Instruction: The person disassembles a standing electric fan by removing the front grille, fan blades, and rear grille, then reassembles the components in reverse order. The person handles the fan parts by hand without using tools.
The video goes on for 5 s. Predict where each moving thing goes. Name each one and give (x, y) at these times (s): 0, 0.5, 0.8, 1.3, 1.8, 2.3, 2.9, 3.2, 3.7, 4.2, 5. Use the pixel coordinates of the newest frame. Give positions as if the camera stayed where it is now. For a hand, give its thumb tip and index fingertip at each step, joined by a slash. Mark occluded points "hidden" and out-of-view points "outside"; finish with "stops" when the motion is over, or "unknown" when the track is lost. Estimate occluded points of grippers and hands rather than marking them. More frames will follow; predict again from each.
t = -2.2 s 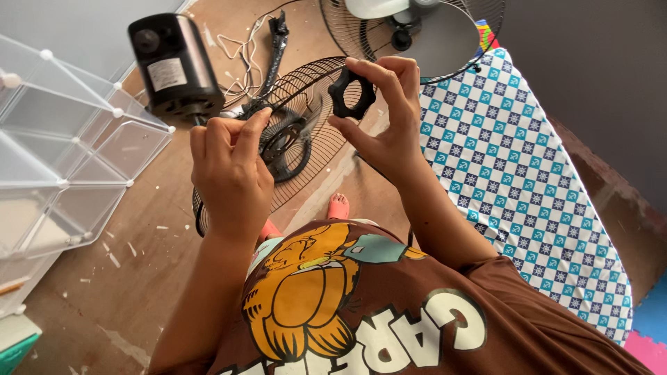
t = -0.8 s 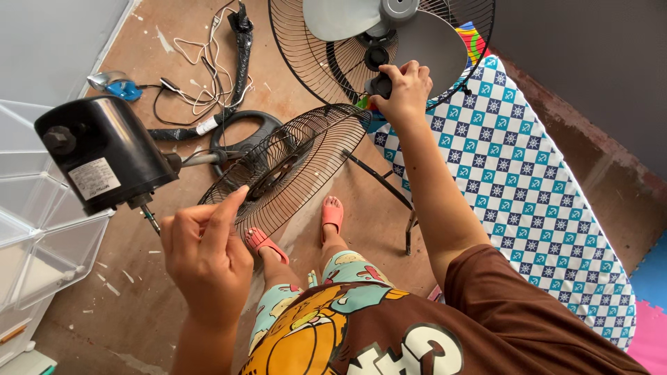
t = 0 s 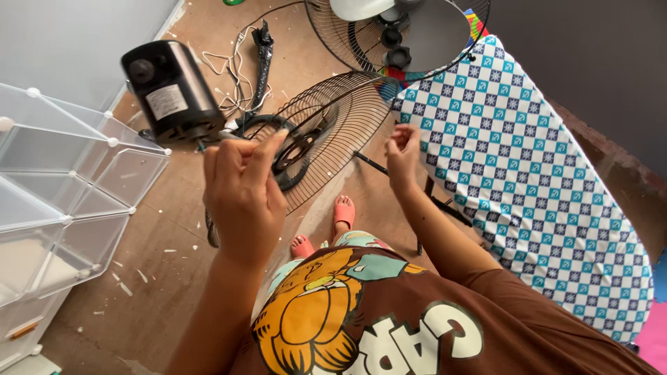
black wire rear fan grille: (298, 148) (285, 196) (280, 205) (298, 141) (324, 66) (384, 3) outside outside outside (415, 1) outside
left hand: (264, 166)/(282, 132) (256, 192)/(276, 166) (244, 199)/(267, 177) (176, 148)/(175, 130) (140, 69)/(114, 33) outside outside outside outside (346, 21)/outside (367, 30)/outside
right hand: (389, 142)/(396, 130) (343, 187)/(342, 181) (346, 191)/(348, 180) (390, 156)/(399, 136) (461, 70)/(489, 33) outside outside outside outside outside outside

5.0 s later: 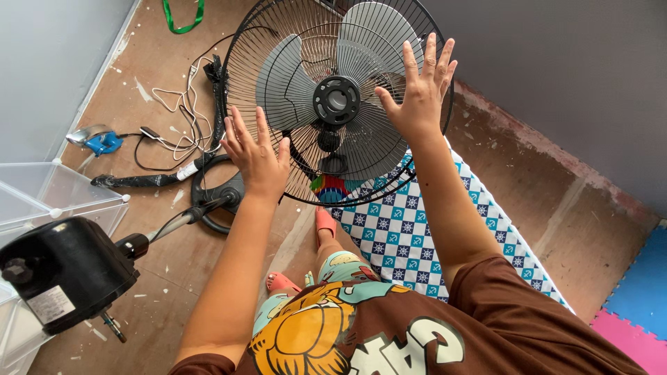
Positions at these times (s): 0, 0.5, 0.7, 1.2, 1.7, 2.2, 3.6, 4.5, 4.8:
black fan motor head on stand: (65, 273) (65, 273) (65, 273) (65, 273) (65, 273) (65, 273) (31, 306) (47, 296) (52, 294)
left hand: (288, 139)/(259, 107) (252, 179)/(214, 145) (222, 218)/(174, 188) (143, 318)/(67, 316) outside outside (73, 347)/(34, 338) (109, 326)/(46, 330) (109, 329)/(51, 331)
right hand: (374, 90)/(407, 46) (325, 127)/(343, 76) (284, 151)/(290, 99) (191, 240)/(162, 199) (181, 330)/(139, 307) (151, 319)/(108, 299) (109, 294)/(47, 278) (39, 261)/(16, 248) (37, 256)/(25, 245)

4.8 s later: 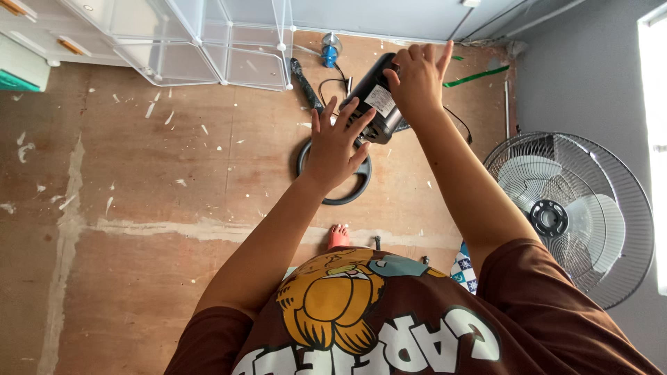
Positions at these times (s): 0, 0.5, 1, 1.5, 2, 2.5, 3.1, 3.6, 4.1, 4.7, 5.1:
black wire rear fan grille: (552, 218) (552, 218) (552, 218) (552, 218) (552, 218) (552, 218) (552, 218) (552, 218) (552, 218) (603, 248) (597, 250)
black fan motor head on stand: (381, 98) (383, 104) (379, 107) (383, 103) (399, 114) (413, 120) (428, 114) stops
left hand: (367, 146)/(373, 111) (362, 151)/(365, 115) (356, 147)/(359, 117) (347, 139)/(347, 107) (356, 145)/(367, 121) (367, 142)/(378, 119) (405, 169)/(428, 135) (512, 203)/(554, 175) (544, 202)/(569, 176) (522, 176)/(525, 153) (514, 175)/(503, 153)
right hand: (387, 74)/(397, 65) (389, 78)/(404, 70) (386, 79)/(398, 76) (395, 108)/(405, 87) (396, 166)/(407, 146) (401, 175)/(424, 150) (426, 189)/(452, 170) (549, 241)/(591, 230) (633, 300)/outside (633, 313)/outside (638, 318)/outside

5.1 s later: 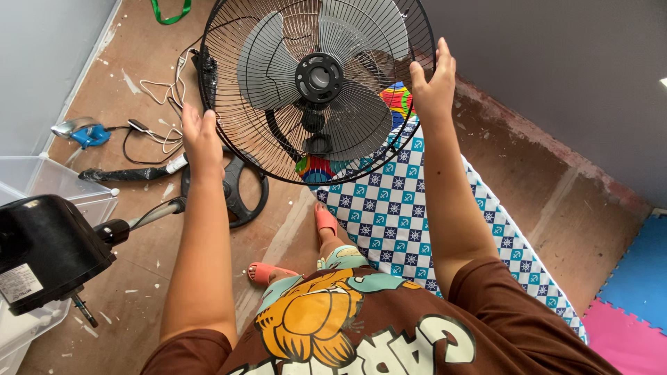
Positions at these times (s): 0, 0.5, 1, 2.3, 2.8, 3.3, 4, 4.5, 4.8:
black wire rear fan grille: (319, 78) (327, 77) (327, 70) (243, 89) (200, 158) (138, 248) (149, 269) (160, 269) (155, 266)
left hand: (210, 113)/(187, 103) (277, 171)/(249, 162) (273, 181)/(249, 163) (183, 275)/(126, 231) (142, 334)/(84, 308) outside outside outside outside
right hand: (415, 63)/(443, 37) (389, 8)/outside outside outside (309, 92)/(312, 54) (229, 221)/(223, 180) (258, 246)/(247, 210) (265, 247)/(265, 218) (271, 248)/(269, 227)

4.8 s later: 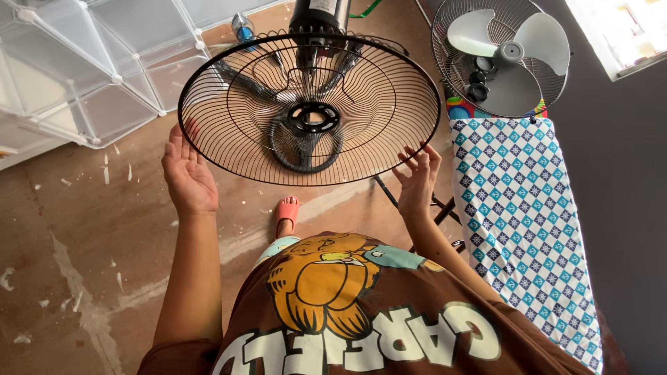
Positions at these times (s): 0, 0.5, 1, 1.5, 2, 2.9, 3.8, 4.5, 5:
black wire rear fan grille: (313, 116) (326, 105) (333, 92) (339, 85) (345, 74) (348, 68) stops
left hand: (166, 147)/(181, 121) (163, 116)/(199, 94) (173, 96)/(208, 82) (183, 85)/(216, 74) (187, 70)/(220, 61) (185, 58)/(218, 50) (197, 57)/(222, 44) (211, 60)/(217, 47) (219, 52)/(223, 38)
right hand: (425, 156)/(422, 146) (430, 154)/(423, 149) (434, 143)/(427, 139) (439, 135)/(432, 133) (443, 130)/(435, 127) (444, 124)/(435, 122) (449, 117)/(438, 118) (452, 114)/(440, 118) (447, 120)/(435, 122)

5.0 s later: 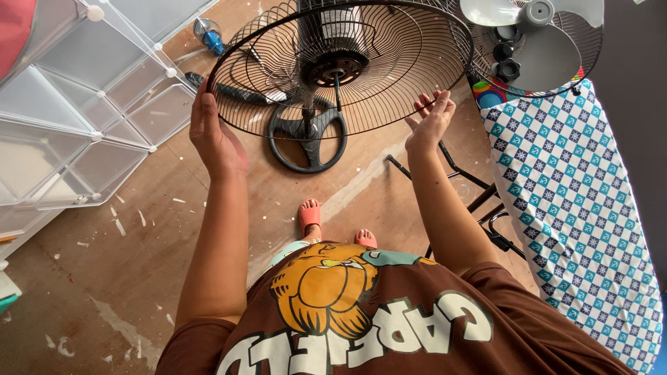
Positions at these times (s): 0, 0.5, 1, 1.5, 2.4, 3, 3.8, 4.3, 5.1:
black wire rear fan grille: (336, 69) (332, 67) (341, 69) (331, 76) (317, 94) (308, 91) (308, 86) (314, 84) (314, 88)
left hand: (208, 98)/(208, 81) (201, 106)/(203, 90) (210, 97)/(212, 82) (206, 92)/(207, 80) (201, 101)/(195, 89) (329, 132)/(293, 104) (334, 122)/(295, 92) (322, 110)/(295, 85) (328, 108)/(301, 82)
right hand: (448, 92)/(437, 97) (458, 80)/(447, 87) (456, 93)/(444, 97) (435, 103)/(431, 104) (347, 34)/(354, 31) (343, 38)/(345, 32) (337, 31)/(341, 30) (343, 40)/(341, 38) (337, 53)/(340, 52)

